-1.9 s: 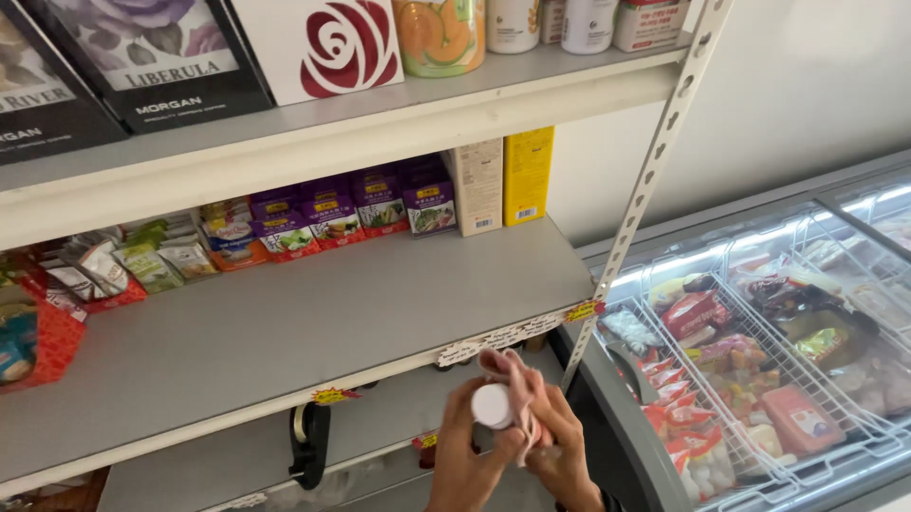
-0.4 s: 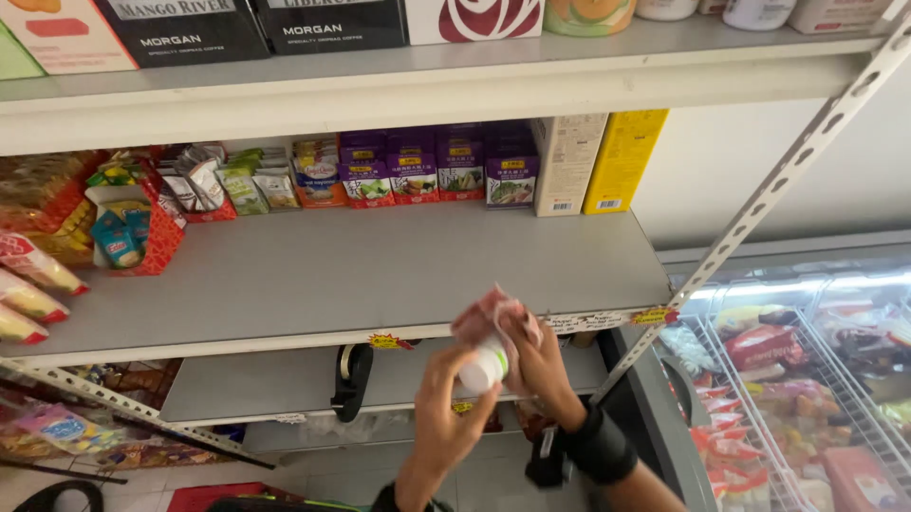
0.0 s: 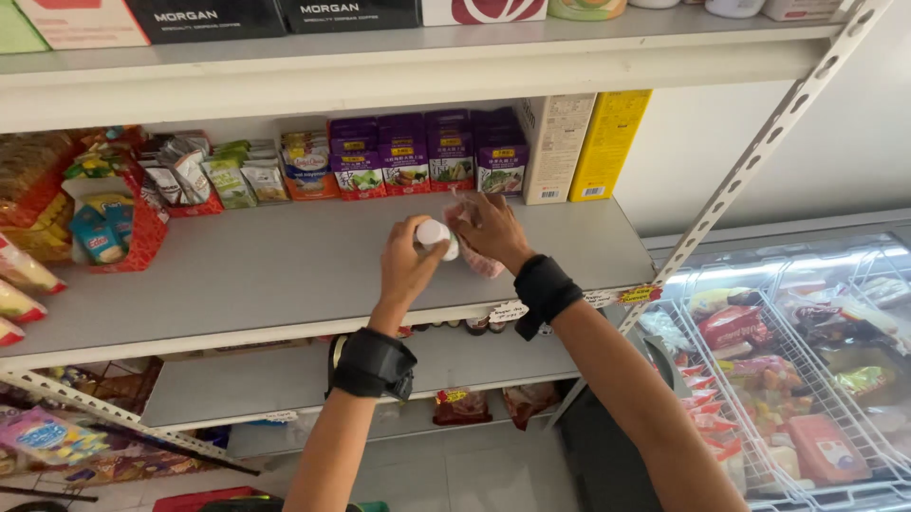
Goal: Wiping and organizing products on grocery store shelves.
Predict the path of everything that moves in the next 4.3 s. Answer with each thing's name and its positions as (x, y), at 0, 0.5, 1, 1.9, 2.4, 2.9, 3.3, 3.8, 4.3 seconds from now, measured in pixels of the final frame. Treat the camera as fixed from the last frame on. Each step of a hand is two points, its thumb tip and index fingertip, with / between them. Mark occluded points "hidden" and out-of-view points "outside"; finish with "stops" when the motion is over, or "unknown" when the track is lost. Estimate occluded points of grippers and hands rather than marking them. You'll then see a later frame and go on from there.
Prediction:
small white supplement bottle: (437, 239) (488, 222) (676, 133) outside outside outside outside outside outside
pink cloth: (474, 239) (475, 258) stops
orange-lidded canister: (585, 7) (585, 7) (585, 7) (585, 7) (585, 7) (585, 7) (585, 7) (585, 7) outside
left hand: (447, 245)/(429, 220) (481, 223)/(466, 189) (656, 189)/(646, 97) outside outside outside outside outside outside
right hand: (458, 223)/(464, 194) (494, 252)/(485, 203) (667, 155)/(687, 84) outside outside outside outside outside outside

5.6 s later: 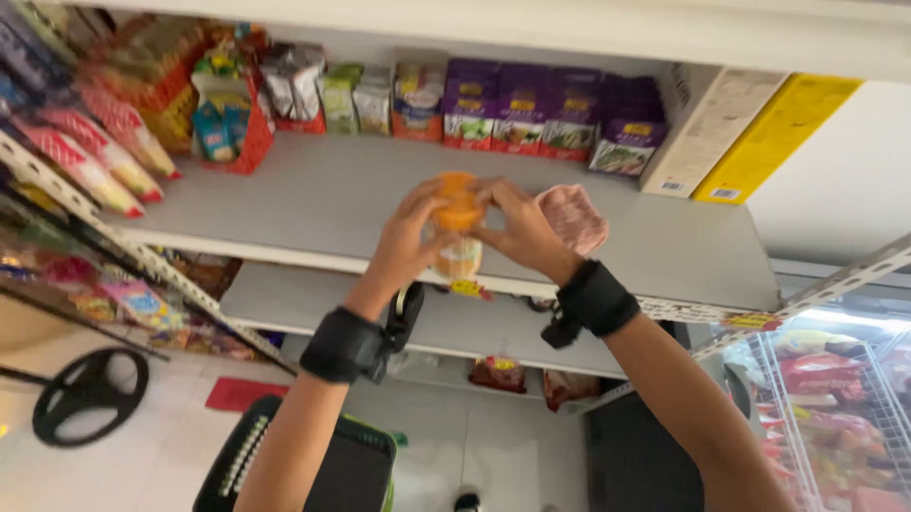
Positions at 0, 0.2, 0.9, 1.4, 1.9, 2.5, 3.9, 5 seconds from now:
orange-lidded canister: (458, 228) (441, 191) (437, 185) (433, 176) (437, 182) (433, 186) hidden (432, 177)
left hand: (460, 236)/(447, 200) (445, 206)/(435, 174) (437, 194)/(429, 163) (421, 185)/(413, 151) (425, 187)/(417, 154) (425, 192)/(416, 160) (468, 179)/(470, 165) outside
right hand: (470, 233)/(483, 205) (449, 202)/(462, 176) (443, 189)/(459, 164) (457, 177)/(444, 145) (457, 179)/(447, 152) (457, 184)/(445, 157) (537, 142)/(530, 119) outside

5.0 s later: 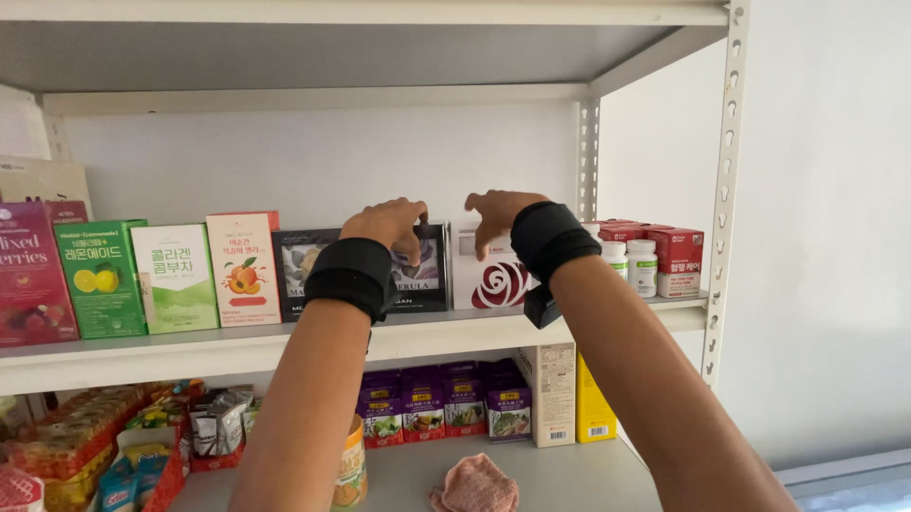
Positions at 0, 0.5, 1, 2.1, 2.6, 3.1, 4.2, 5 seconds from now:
black Liberula box with purple flower: (414, 267) (410, 273) (352, 458) (257, 502) (229, 511) stops
white box with red rose logo: (490, 267) (504, 270) hidden (296, 498) stops
black Mango River box with yellow flower: (299, 270) (299, 270) (299, 270) (299, 270) (299, 270) (317, 277) (407, 388) (420, 467)
peach tea box: (245, 269) (245, 269) (245, 269) (245, 269) (245, 269) (265, 271) (243, 335) (387, 501)
left hand: (408, 266)/(416, 226) (418, 273)/(435, 209) (339, 497)/(371, 383) (259, 496)/(260, 459) (259, 252)/(261, 192) (255, 260)/(271, 214) (228, 323)/(248, 248) (387, 502)/(399, 460)
right hand: (484, 264)/(468, 212) (502, 272)/(483, 207) unknown

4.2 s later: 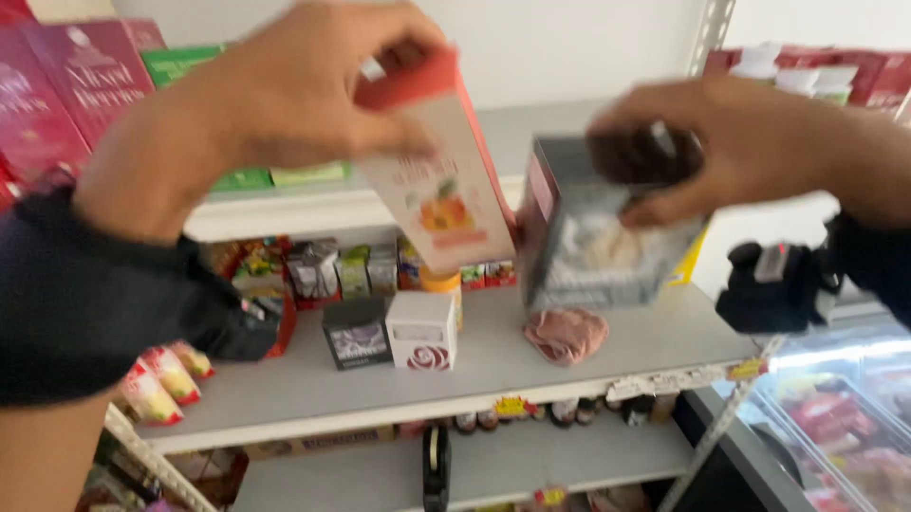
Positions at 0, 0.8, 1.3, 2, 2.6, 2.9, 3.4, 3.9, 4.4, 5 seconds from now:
black Mango River box with yellow flower: (605, 228) (503, 308) (488, 302) stops
peach tea box: (438, 168) (483, 332) (474, 321) stops
white and light green kombucha box: (309, 174) (309, 174) (309, 174) (309, 174) (299, 124) (300, 118) (529, 289) (547, 329) (536, 310) (536, 310)
green Vitalité lemonade box: (199, 85) (199, 85) (199, 85) (199, 85) (211, 133) (191, 122) (363, 243) (533, 341) (536, 338) (536, 331)
left hand: (430, 153)/(437, 62) (486, 333)/(495, 301) (479, 316)/(485, 282) (280, 140)/(288, 70) (218, 108)/(226, 39) (207, 110)/(212, 37) (356, 261)/(366, 165) (521, 355)/(533, 310) (533, 344)/(543, 306) (539, 339)/(535, 293)
right hand: (630, 221)/(600, 148) (495, 307)/(491, 280) (485, 276)/(481, 260) (398, 168)/(387, 132) (295, 105)/(289, 51) (305, 109)/(287, 49) (547, 280)/(500, 204) (551, 327)/(545, 294) (552, 289)/(543, 272) (576, 344)/(574, 331)

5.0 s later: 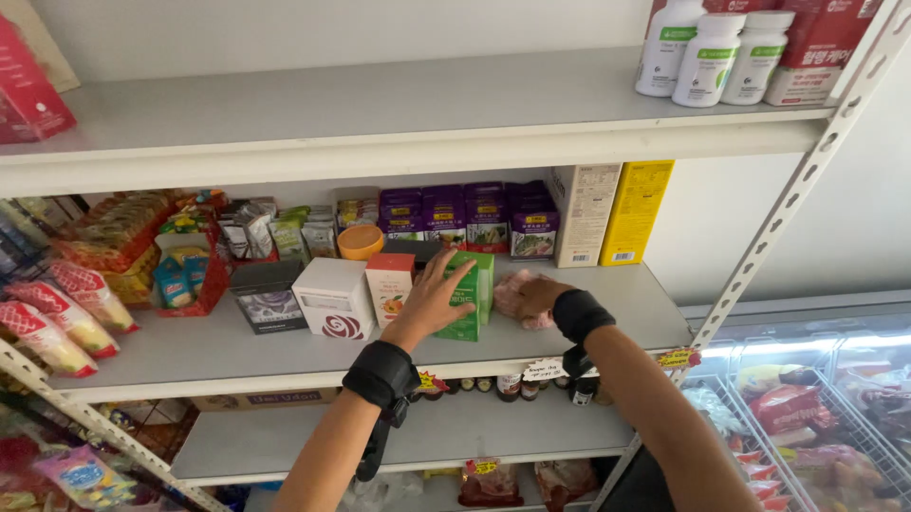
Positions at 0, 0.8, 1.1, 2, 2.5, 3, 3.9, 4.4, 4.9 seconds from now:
pink cloth: (521, 297) (531, 342) (524, 341) (480, 432) (430, 510) (452, 495) outside outside outside
green Vitalité lemonade box: (458, 300) (478, 311) (482, 306) (452, 397) (377, 460) outside outside outside outside
left hand: (473, 310)/(472, 262) (483, 309)/(454, 279) (489, 324)/(467, 304) (459, 436)/(445, 396) (363, 506)/(373, 457) outside/(374, 496) outside/(388, 508) outside/(339, 459) outside/(428, 469)
right hand: (525, 318)/(527, 304) (534, 347)/(528, 343) (526, 353)/(519, 345) (466, 468)/(484, 408) (419, 487)/(435, 449) outside/(452, 492) outside outside outside

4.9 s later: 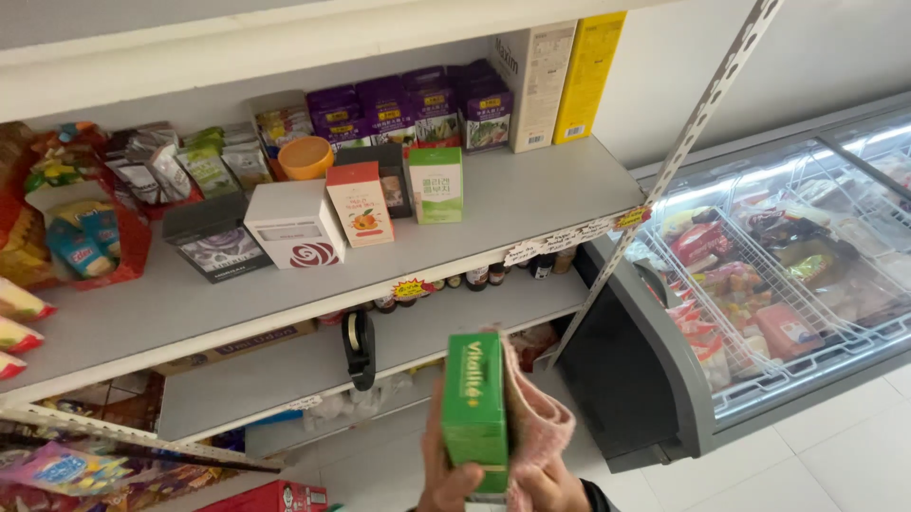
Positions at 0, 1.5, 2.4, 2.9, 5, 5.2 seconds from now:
pink cloth: (535, 424) (586, 388) (604, 376) (620, 213) (584, 180) (584, 180)
green Vitalité lemonade box: (477, 412) (568, 445) (568, 365) (562, 224) outside outside
left hand: (468, 469)/(472, 369) (587, 426)/(571, 389) (593, 378)/(581, 358) (590, 248)/(556, 222) outside outside
right hand: outside/(522, 474) (581, 415)/(560, 386) (602, 363)/(587, 345) (610, 218)/(626, 197) outside outside

